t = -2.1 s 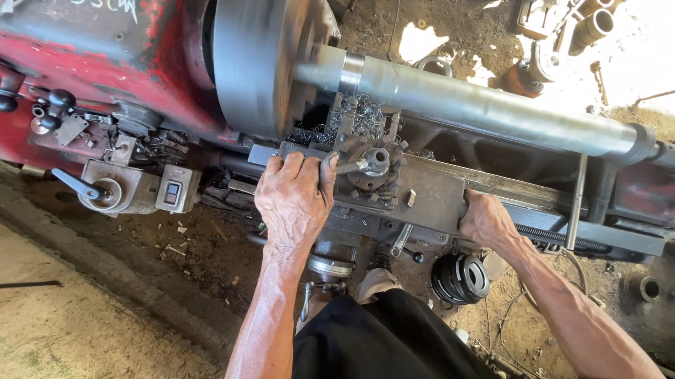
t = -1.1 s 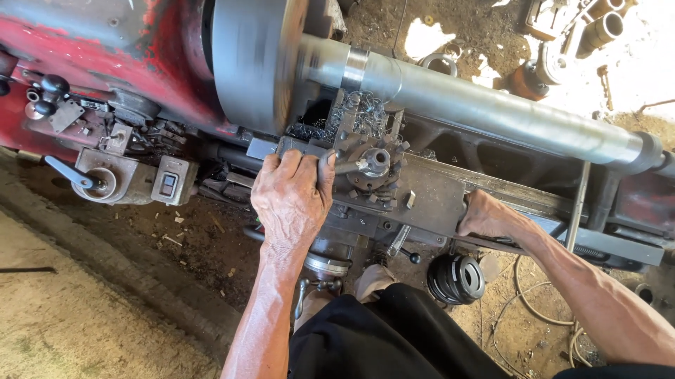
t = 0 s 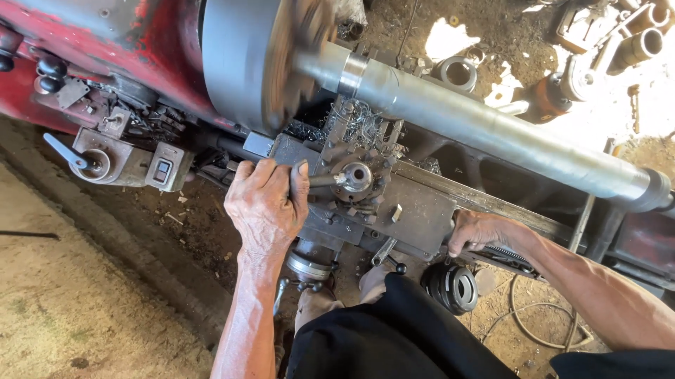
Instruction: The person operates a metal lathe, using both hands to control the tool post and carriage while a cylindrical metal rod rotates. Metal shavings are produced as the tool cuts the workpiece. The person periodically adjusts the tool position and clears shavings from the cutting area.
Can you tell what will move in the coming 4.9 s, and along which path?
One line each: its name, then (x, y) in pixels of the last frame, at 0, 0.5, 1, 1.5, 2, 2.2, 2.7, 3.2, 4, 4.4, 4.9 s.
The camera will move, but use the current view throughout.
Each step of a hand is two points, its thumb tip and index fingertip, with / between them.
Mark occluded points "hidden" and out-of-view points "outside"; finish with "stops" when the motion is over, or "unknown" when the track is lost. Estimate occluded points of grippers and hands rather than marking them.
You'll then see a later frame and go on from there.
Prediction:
compound slide crank handle: (452, 232) (452, 232) (457, 230) (461, 230) (479, 248) (476, 248) (469, 245) (464, 233) (460, 237) stops
left hand: (302, 165)/(293, 183) (304, 163)/(294, 182) (462, 246)/(458, 219) (458, 245)/(468, 221) (468, 237)/(461, 225) (468, 232)/(458, 229) (456, 226)/(446, 226) (444, 251)/(448, 236) (497, 267)/(501, 252) (384, 324)/(389, 314) (356, 320)/(360, 308)
right hand: (452, 253)/(465, 250) (456, 253)/(467, 244) (462, 250)/(472, 237) (457, 241)/(459, 239) (462, 254)/(474, 246) (461, 251)/(475, 242) (461, 254)/(471, 235) (474, 262)/(480, 248) (452, 247)/(471, 222) (462, 251)/(457, 215) (453, 259)/(459, 222)

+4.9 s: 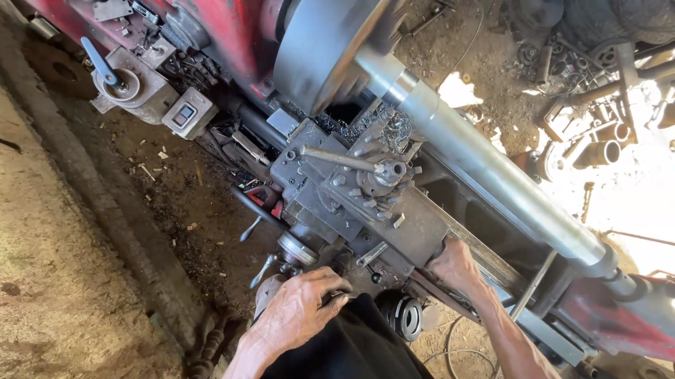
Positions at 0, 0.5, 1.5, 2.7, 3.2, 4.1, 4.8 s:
compound slide crank handle: (438, 258) (440, 255) (441, 253) (442, 253) (455, 246) (437, 254) (436, 251)
left hand: (347, 296)/(350, 288) (349, 303)/(353, 296) (358, 311)/(350, 317) (355, 334)/(350, 324) (367, 307)/(365, 294) (328, 304)/(332, 292) (330, 303)/(332, 295)
right hand: (430, 273)/(442, 243) (432, 273)/(441, 255) (442, 271)/(451, 261) (450, 249)/(442, 258) (448, 251)/(448, 232) (440, 264)/(439, 252) (428, 270)/(441, 249)

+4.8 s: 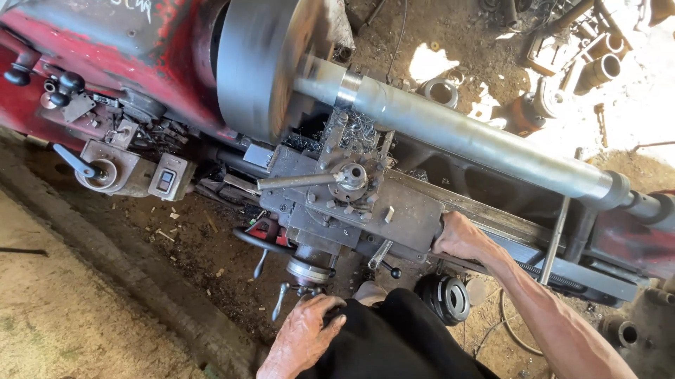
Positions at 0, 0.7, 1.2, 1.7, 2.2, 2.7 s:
left hand: (342, 317)/(344, 307) (348, 316)/(348, 307) (349, 314)/(349, 305) (359, 310)/(354, 299) (365, 311)/(362, 302) (362, 317)/(360, 310)
right hand: (436, 253)/(445, 228) (441, 254)/(455, 239) (442, 254)/(447, 252) (446, 250)/(455, 235) (451, 242)/(444, 243) (453, 235)/(443, 242)

